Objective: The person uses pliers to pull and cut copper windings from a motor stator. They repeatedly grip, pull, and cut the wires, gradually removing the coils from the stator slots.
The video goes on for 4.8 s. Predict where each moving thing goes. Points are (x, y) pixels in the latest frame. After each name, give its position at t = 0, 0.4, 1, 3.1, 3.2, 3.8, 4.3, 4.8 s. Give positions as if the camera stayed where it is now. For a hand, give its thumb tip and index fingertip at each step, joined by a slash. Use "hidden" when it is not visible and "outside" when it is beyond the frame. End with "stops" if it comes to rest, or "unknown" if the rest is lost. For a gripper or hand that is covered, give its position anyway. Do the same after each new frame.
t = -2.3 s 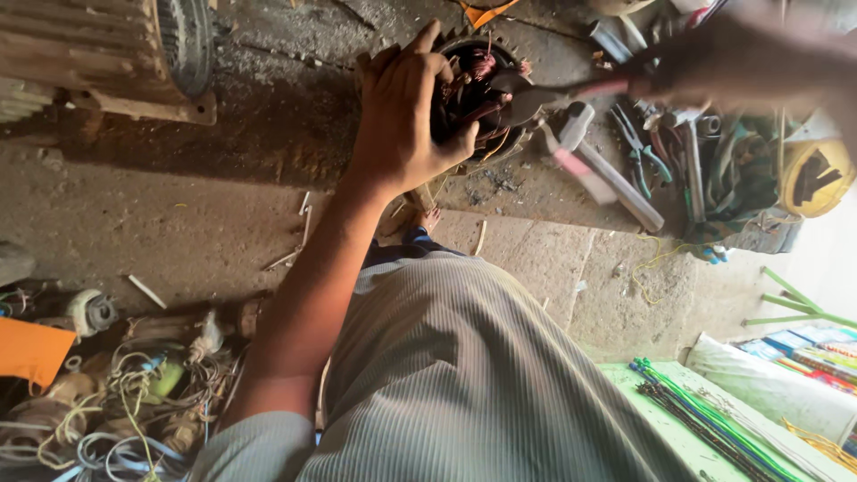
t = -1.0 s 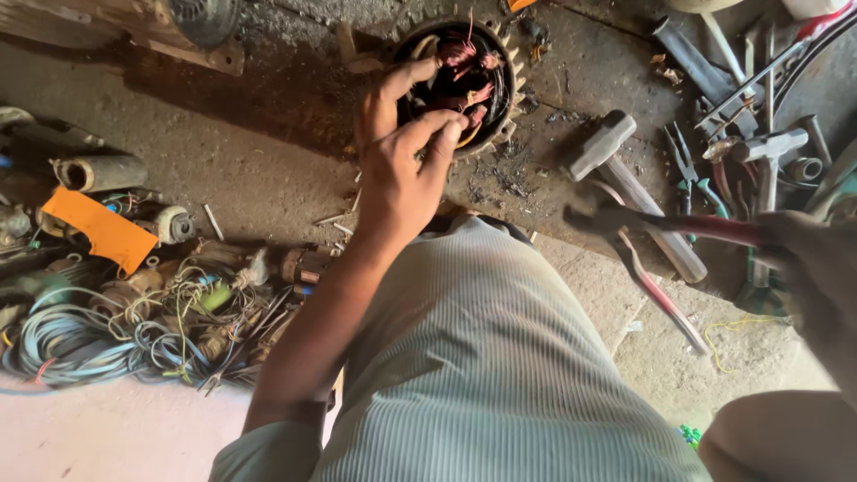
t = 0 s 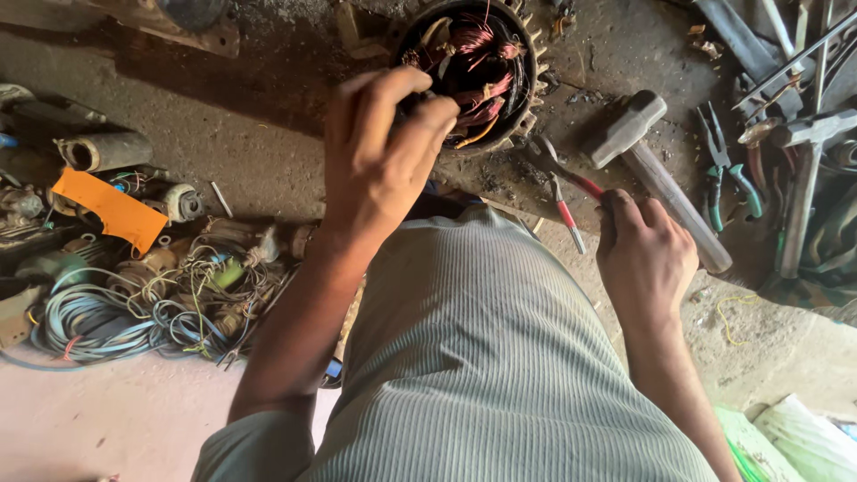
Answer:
red-handled cutting pincers: (557, 177) (558, 173) (561, 172) (546, 152) (551, 127) (562, 87) stops
left hand: (445, 108)/(439, 93) (393, 79)/(372, 35) (453, 118)/(441, 88) unknown
right hand: (606, 209)/(614, 195) (608, 203)/(619, 196) (611, 206)/(622, 198) (590, 188)/(598, 177) (595, 167)/(601, 154) (464, 191)/(480, 131) (465, 181)/(472, 156) (453, 183)/(466, 149)

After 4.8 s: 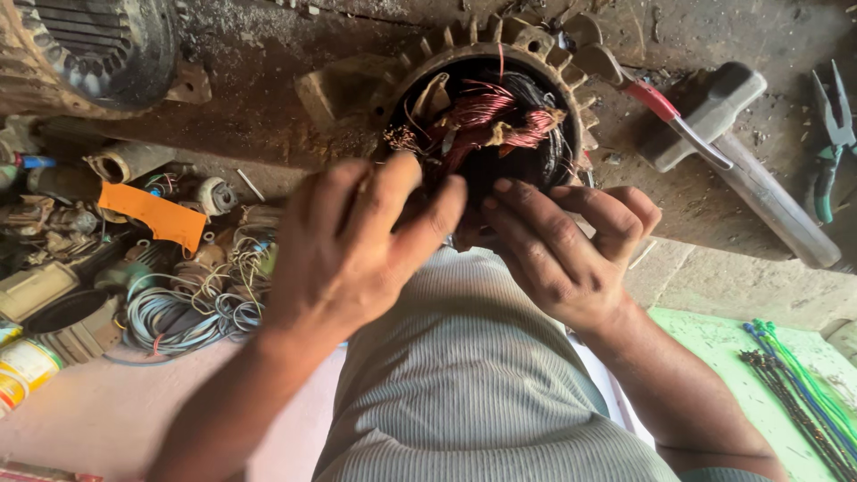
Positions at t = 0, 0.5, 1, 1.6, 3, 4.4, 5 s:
red-handled cutting pincers: (613, 91) (613, 91) (613, 91) (613, 91) (608, 94) (601, 102) (595, 92)
left hand: (431, 208)/(446, 186) (404, 209)/(408, 178) (415, 221)/(436, 207) (410, 215)/(401, 172) (530, 224)/(474, 206) (520, 201)/(475, 150) (497, 222)/(478, 197)
right hand: (479, 239)/(490, 212) (491, 231)/(491, 204) (483, 249)/(496, 222) (487, 244)/(490, 215) (560, 200)/(598, 165) (577, 180)/(593, 170) (577, 165)/(595, 174)

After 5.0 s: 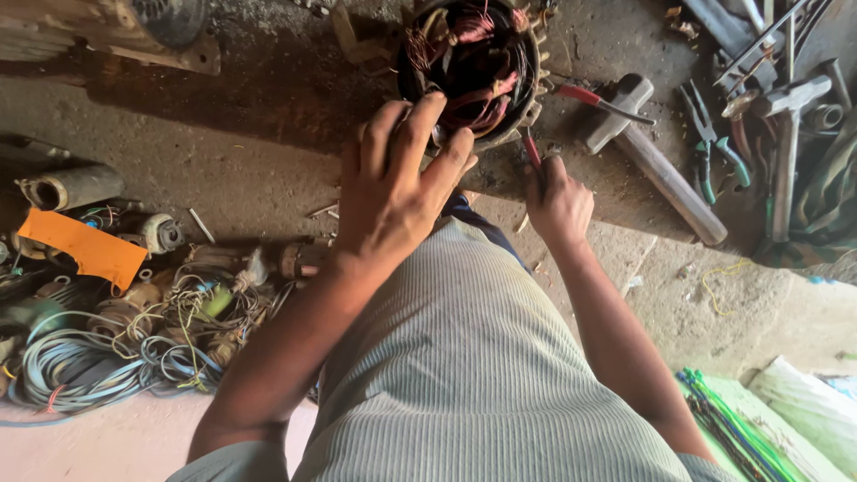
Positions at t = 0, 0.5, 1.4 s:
left hand: (474, 159)/(462, 125) (497, 159)/(476, 132) (503, 200)/(501, 184)

